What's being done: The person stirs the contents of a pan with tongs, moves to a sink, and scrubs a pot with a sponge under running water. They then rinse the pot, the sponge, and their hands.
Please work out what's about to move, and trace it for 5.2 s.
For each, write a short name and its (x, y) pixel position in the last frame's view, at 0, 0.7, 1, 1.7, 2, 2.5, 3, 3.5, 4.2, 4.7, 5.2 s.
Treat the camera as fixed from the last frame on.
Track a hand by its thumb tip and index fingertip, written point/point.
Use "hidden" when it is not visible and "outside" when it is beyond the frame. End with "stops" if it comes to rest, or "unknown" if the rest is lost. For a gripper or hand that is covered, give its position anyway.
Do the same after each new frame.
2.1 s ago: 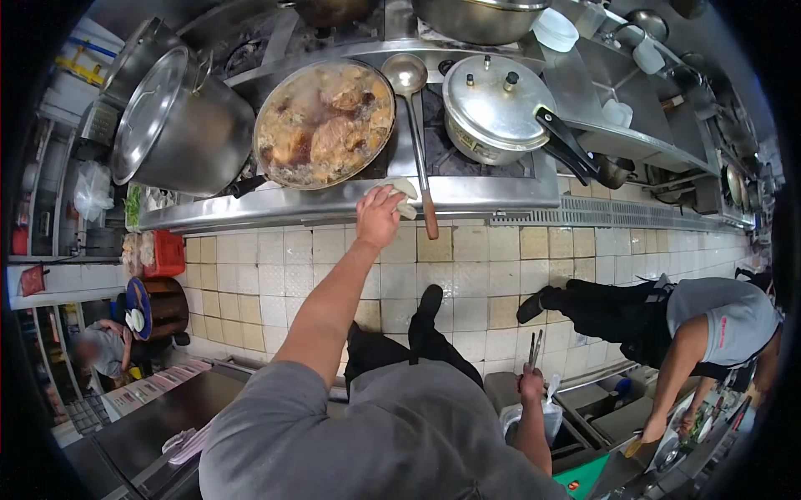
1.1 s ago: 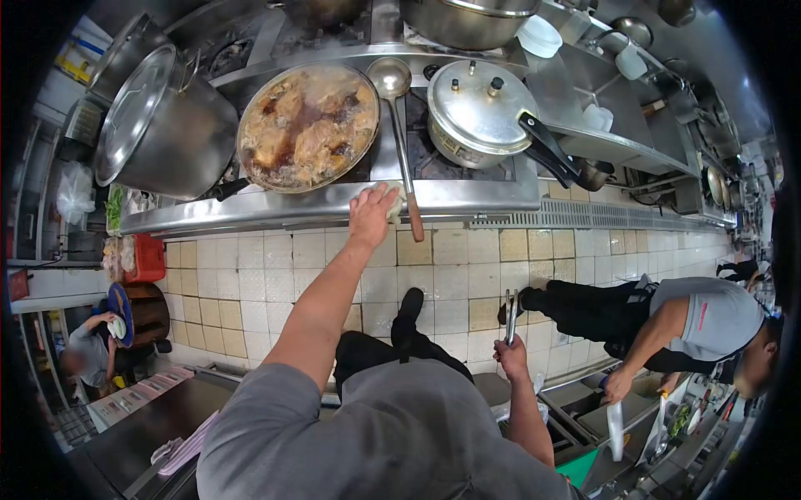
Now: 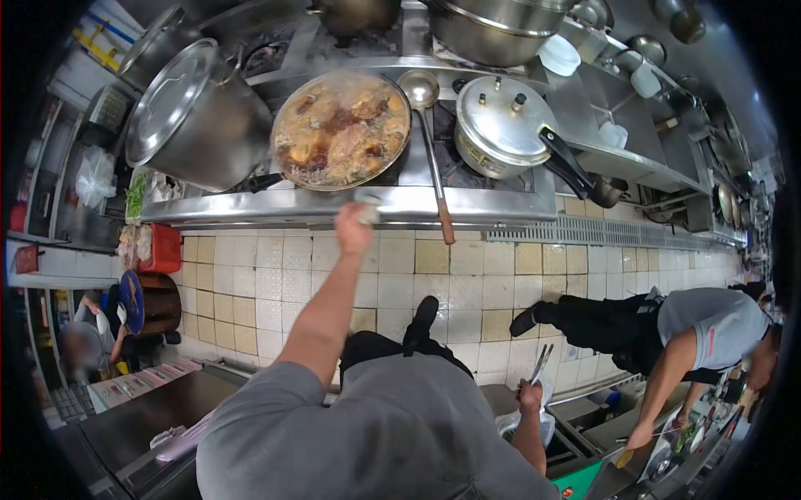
off-white cloth: (368, 211) (201, 224) (250, 196) (254, 195) (255, 196) (254, 194) (254, 195) (255, 195) stops
metal tongs: (539, 366) (493, 349) (465, 347) (454, 298) (458, 301) (463, 308) (461, 304) (460, 307) (459, 307) (460, 305) (459, 314)
left hand: (365, 212)/(367, 204) (204, 227)/(195, 223) (253, 214)/(245, 191) (251, 194)/(251, 199) (253, 194)/(252, 201) (252, 196)/(251, 197) (253, 202)/(251, 198) (251, 196)/(251, 198) (252, 197)/(251, 197) stops
right hand: (521, 377)/(524, 379) (473, 355)/(473, 358) (445, 352)/(444, 357) (445, 314)/(450, 317) (452, 318)/(458, 319) (453, 324)/(460, 327) (452, 319)/(458, 321) (452, 321)/(459, 324) (449, 321)/(457, 326) (456, 324)/(459, 325) (450, 329)/(455, 333)

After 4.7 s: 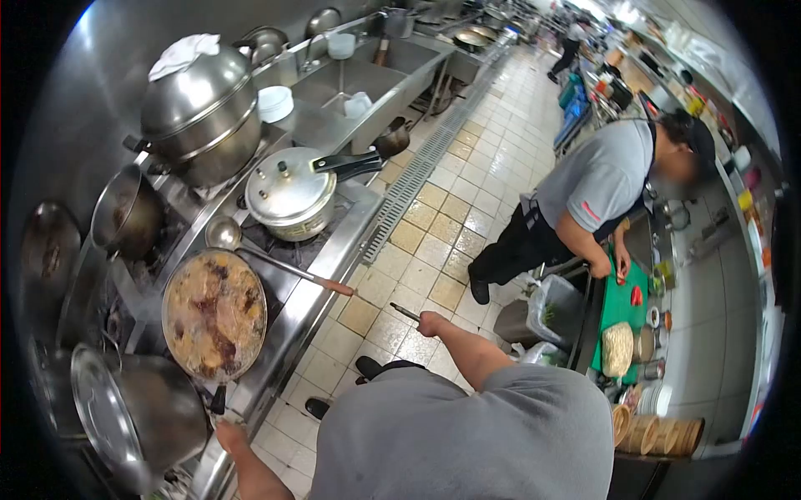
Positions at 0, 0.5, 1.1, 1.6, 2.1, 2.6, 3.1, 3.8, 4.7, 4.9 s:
metal tongs: (407, 312) (413, 317) (415, 314) (423, 302) (425, 305) (435, 321) (337, 283) (411, 188) (367, 57) (386, 59)
left hand: (230, 420)/(226, 422) (227, 417)/(226, 422) (225, 420)/(226, 422) (223, 420)/(226, 423) (235, 419)/(230, 422) (227, 421)/(208, 426) (286, 444)/(270, 446) (326, 363)/(320, 352) (363, 64)/(358, 64) (380, 59)/(377, 62)
right hand: (421, 323)/(423, 321) (423, 330)/(428, 327) (421, 330)/(427, 324) (423, 318)/(430, 318) (428, 320)/(436, 319) (431, 332)/(442, 335) (349, 296)/(354, 289) (404, 209)/(401, 213) (418, 132)/(418, 137) (467, 147)/(468, 152)

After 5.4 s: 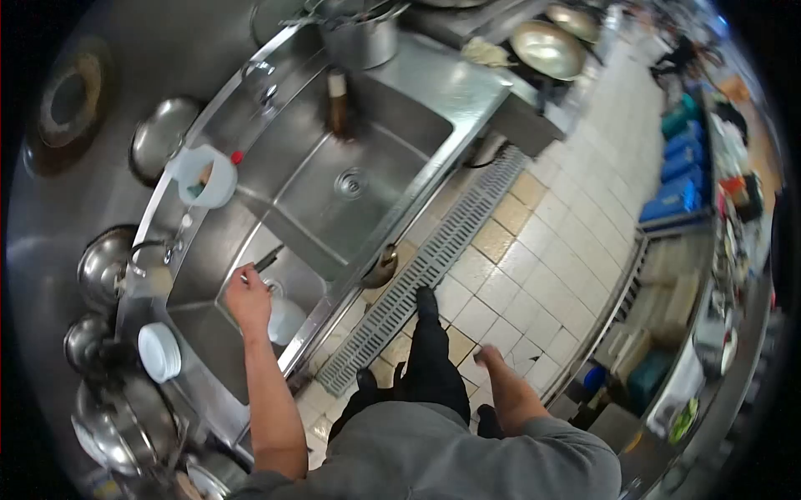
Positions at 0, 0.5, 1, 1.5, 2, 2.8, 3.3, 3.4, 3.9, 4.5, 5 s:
metal tongs: (264, 262) (321, 274) (317, 275) (323, 268) (326, 272) (330, 279) stops
two-handled steel pot: hidden hidden hidden (535, 218) (398, 145) (342, 189) (320, 162) (320, 162) (343, 175) (349, 172) (352, 170)
brown scouring sponge: (205, 172) (205, 172) (205, 172) (205, 172) (205, 172) (211, 168) (315, 166) (344, 185) (350, 210) (345, 201) (383, 184)
left hand: (251, 265)/(255, 265) (317, 265)/(295, 258) (316, 265)/(296, 260) (320, 257)/(303, 252) (321, 266)/(297, 259) (206, 167)/(198, 174) (315, 171)/(310, 171) (340, 186)/(332, 179) (304, 202)/(298, 206) (303, 194)/(297, 196) (305, 193)/(297, 196)
right hand: (476, 354)/(481, 355) (392, 246)/(398, 249) (421, 246)/(417, 250) (593, 224)/(594, 236) (484, 120)/(475, 128) (359, 132)/(363, 142) (305, 159)/(309, 152) (327, 178)/(335, 170) (351, 201)/(341, 197) (340, 188)/(336, 182) (374, 186)/(379, 185)

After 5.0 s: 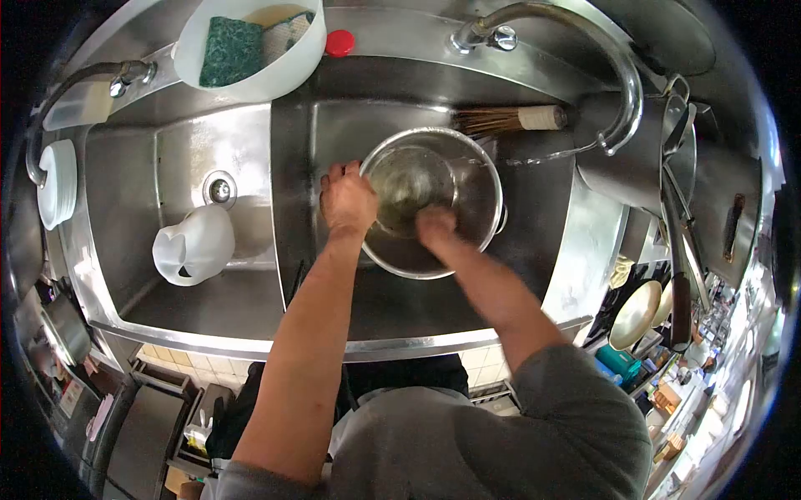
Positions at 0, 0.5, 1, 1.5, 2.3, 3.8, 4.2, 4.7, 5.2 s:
brown scouring sponge: (429, 215) (458, 187) (460, 201) (463, 222) (222, 30) hidden (381, 168) (351, 193) (451, 146)
left hand: (362, 176)/(351, 163) (374, 176)/(366, 162) (380, 171)/(364, 150) (514, 77)/(510, 59) (123, 281)/(125, 270) (372, 131)/(365, 131) (349, 196)/(362, 199) (338, 196)/(349, 200) (357, 173)/(353, 163)
right hand: (422, 214)/(426, 212) (444, 205)/(446, 202) (435, 269)/(439, 252) (490, 206)/(488, 193) (213, 40)/(235, 15) (446, 249)/(438, 247) (392, 151)/(389, 157) (353, 186)/(357, 193) (464, 161)/(440, 148)

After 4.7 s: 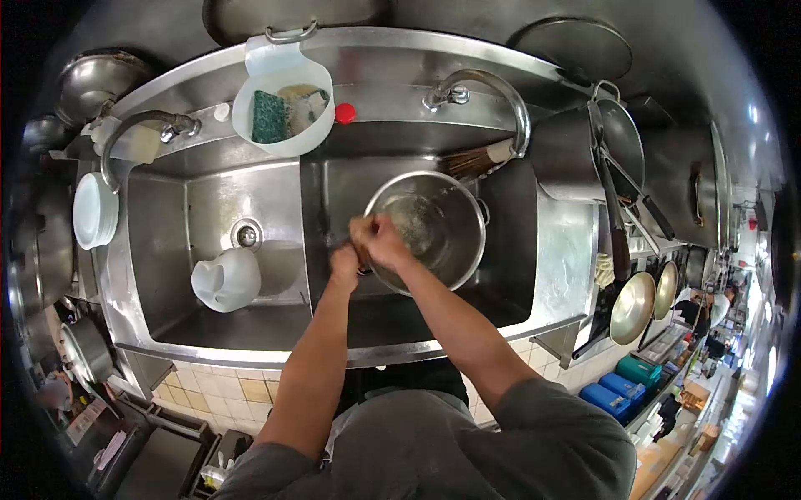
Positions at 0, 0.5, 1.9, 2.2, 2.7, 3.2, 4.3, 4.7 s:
brown scouring sponge: (360, 230) (435, 185) (437, 239) (386, 204) (431, 208) (399, 206) (450, 271) (423, 280)
left hand: (350, 234)/(359, 238) (364, 213)/(360, 206) (379, 205)/(369, 204) (375, 251)/(360, 249) (368, 208)/(367, 191) (376, 208)/(374, 193) (384, 213)/(380, 194) (380, 203)/(376, 183)
right hand: (362, 223)/(365, 229) (446, 195)/(426, 187) (422, 247)/(428, 239) (382, 212)/(387, 191) (416, 220)/(422, 215) (397, 218)/(396, 203) (436, 283)/(443, 281) (419, 290)/(424, 279)

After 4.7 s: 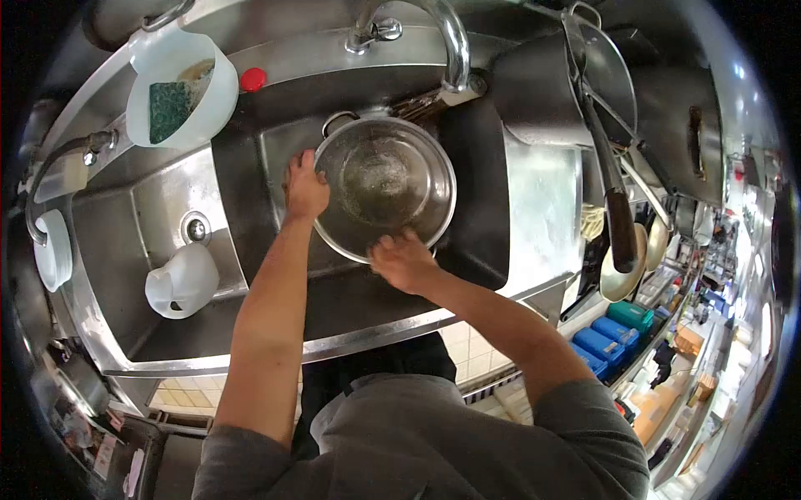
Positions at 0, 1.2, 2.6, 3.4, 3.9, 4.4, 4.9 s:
two-handled steel pot: (383, 190) (394, 221) (391, 193) (385, 214) (404, 223) stops
brown scouring sponge: (379, 251) (381, 254) (423, 238) (359, 286) (442, 267) (438, 169) (461, 211)
left hand: (318, 171)/(311, 148) (341, 190)/(339, 174) (335, 165)/(335, 143) (317, 204)/(311, 185) (356, 192)/(357, 169) stops
right hand: (375, 264)/(380, 250) (379, 243)/(383, 235) (416, 256)/(410, 243) (348, 276)/(352, 280) (435, 270)/(437, 268) (443, 186)/(431, 168) (454, 230)/(460, 227)

